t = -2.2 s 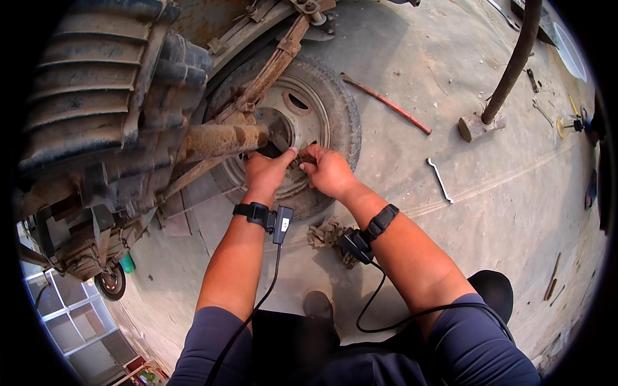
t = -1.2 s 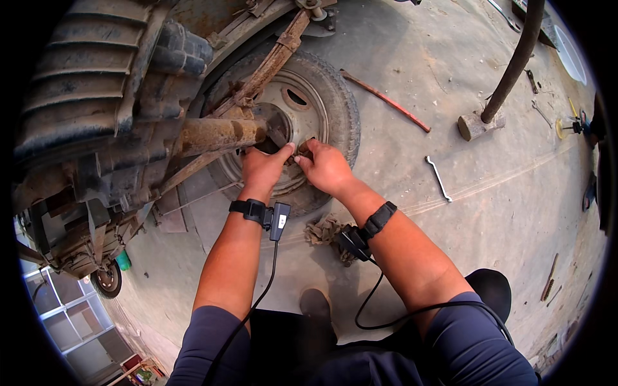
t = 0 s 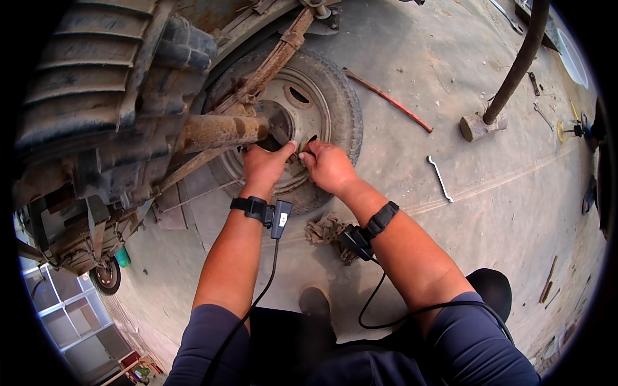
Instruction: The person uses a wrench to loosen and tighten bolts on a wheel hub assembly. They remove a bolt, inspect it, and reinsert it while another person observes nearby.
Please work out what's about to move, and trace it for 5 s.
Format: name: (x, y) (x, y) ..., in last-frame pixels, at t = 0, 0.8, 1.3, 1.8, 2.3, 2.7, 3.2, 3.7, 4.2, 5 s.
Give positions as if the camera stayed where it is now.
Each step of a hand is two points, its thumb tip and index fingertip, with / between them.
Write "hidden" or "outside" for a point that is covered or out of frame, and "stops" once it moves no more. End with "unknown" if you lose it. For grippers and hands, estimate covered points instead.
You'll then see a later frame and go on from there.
right hand: (304, 158)/(307, 155) (304, 161)/(307, 154) (303, 160)/(306, 155) (304, 159)/(304, 154) (303, 160)/(304, 153) (304, 159)/(305, 152) (303, 159)/(304, 153) (303, 158)/(306, 156) (305, 163)/(305, 151) (350, 150)/(352, 130)

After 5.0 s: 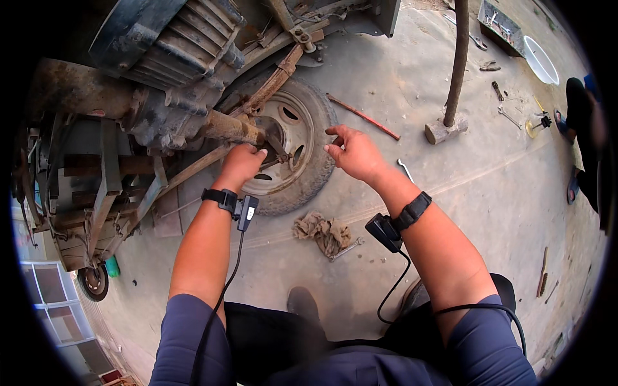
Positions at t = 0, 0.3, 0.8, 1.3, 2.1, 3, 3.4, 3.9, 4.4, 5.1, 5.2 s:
left hand: (264, 153)/(256, 155) (255, 162)/(247, 158) (290, 213)/(290, 208) (293, 213)/(297, 208) (294, 214)/(294, 206) (295, 215)/(294, 206) (294, 216)/(294, 207) (282, 218)/(293, 210) stops
right hand: (328, 148)/(329, 135) (353, 111)/(349, 93) (399, 175)/(395, 160) (400, 172)/(397, 158) (396, 171)/(393, 158) stops

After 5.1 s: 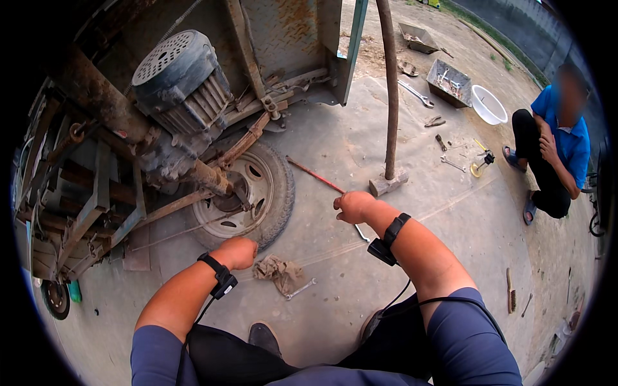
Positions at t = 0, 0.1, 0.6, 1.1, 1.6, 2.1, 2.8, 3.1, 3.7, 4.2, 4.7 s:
left hand: (247, 258)/(252, 256) (248, 258)/(252, 256) (249, 259)/(252, 256) (247, 260)/(250, 259) (251, 257)/(252, 257) (249, 259)/(252, 257) (251, 255)/(255, 252) (295, 219)/(310, 196) (244, 222)/(247, 201) (229, 225)/(227, 200) (255, 221)/(261, 187)

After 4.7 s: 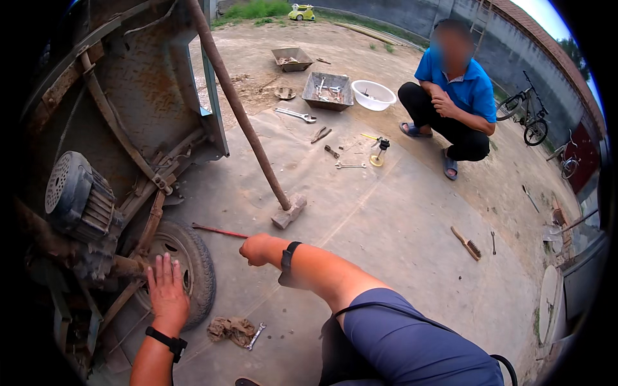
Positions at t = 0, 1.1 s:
left hand: (183, 293)/(174, 262) (158, 305)/(143, 278)

